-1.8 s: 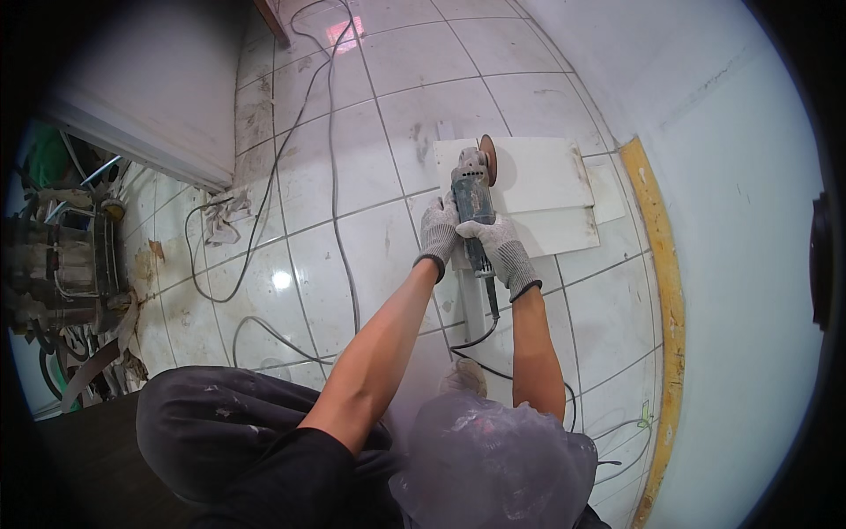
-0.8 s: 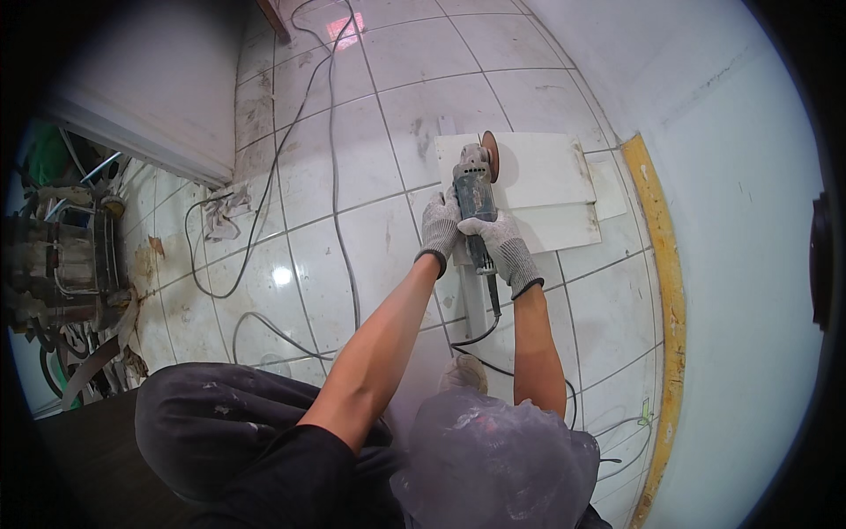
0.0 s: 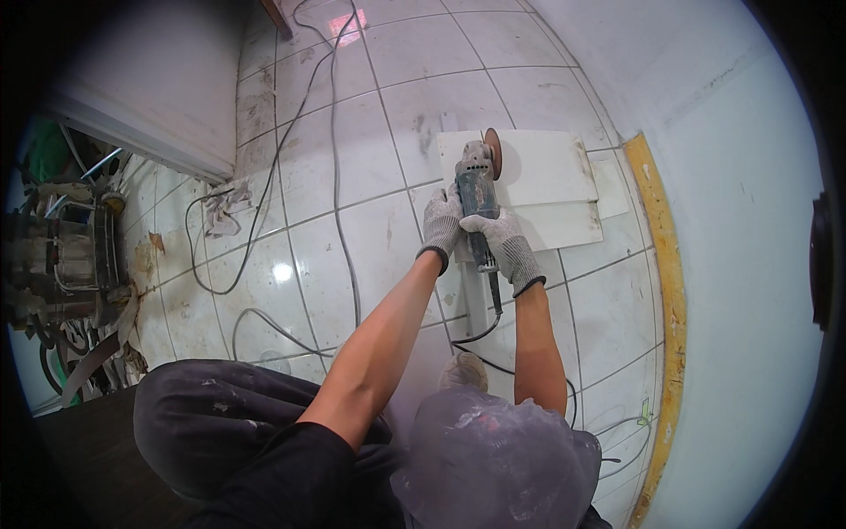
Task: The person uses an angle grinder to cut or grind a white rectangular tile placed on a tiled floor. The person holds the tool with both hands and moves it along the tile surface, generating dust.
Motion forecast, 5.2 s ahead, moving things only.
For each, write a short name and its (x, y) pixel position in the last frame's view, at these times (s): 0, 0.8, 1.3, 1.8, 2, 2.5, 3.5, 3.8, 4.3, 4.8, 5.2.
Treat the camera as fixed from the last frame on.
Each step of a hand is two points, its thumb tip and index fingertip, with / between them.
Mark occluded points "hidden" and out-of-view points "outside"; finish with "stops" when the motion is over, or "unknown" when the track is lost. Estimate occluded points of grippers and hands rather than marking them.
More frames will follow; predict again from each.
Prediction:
blue angle grinder: (477, 196) (477, 194) (477, 195) (477, 195) (477, 195) (477, 196) (594, 209) (617, 221) (636, 228) (602, 251) (590, 258)
left hand: (452, 183)/(450, 197) (453, 182)/(452, 197) (453, 183)/(451, 196) (452, 182)/(451, 196) (453, 183)/(452, 197) (453, 182)/(452, 197) (444, 85)/(438, 88) (468, 10)/(460, 24) (478, 32)/(467, 44) (459, 56)/(447, 66) (392, 64)/(381, 73)
right hand: (463, 221)/(470, 216) (464, 222)/(470, 217) (464, 222)/(472, 216) (463, 222)/(472, 217) (464, 223)/(472, 218) (464, 223)/(472, 218) (584, 230)/(577, 235) (614, 244)/(603, 249) (412, 72)/(415, 74) (552, 208)/(543, 210) (577, 280)/(573, 279)

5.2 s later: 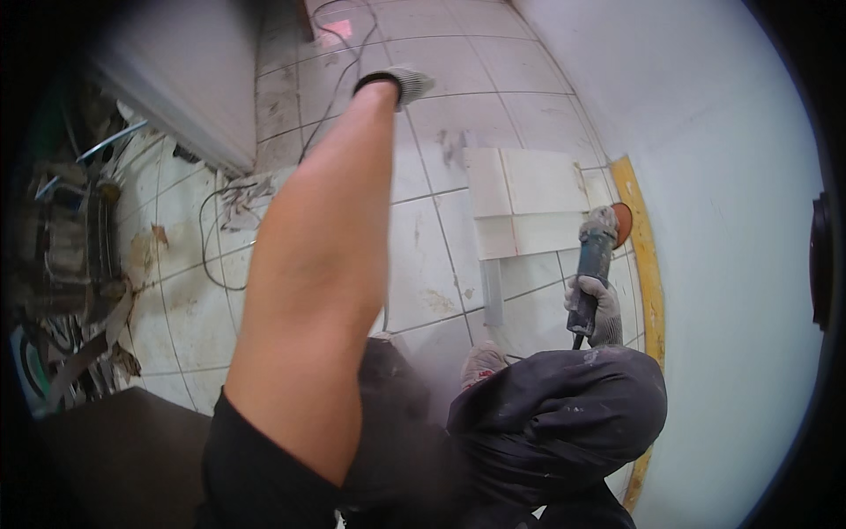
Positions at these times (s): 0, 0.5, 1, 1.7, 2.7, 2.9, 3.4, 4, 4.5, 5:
blue angle grinder: (594, 263) (590, 241) (574, 229) (479, 202) (485, 214) (487, 214) (489, 216) (489, 217) (487, 214) (483, 210)
left hand: (440, 83)/(423, 88) (421, 80)/(400, 87) (475, 191)/(461, 186) (452, 194)/(450, 200) (462, 199)/(458, 208) stops
right hand: (584, 280)/(579, 280) (577, 263)/(577, 263) (555, 243)/(555, 237) (485, 237)/(487, 225) (489, 242)/(491, 238) (490, 246)/(493, 236) (489, 246)/(492, 240) (489, 244)/(489, 243) (488, 244)/(490, 238) (488, 243)/(490, 236)

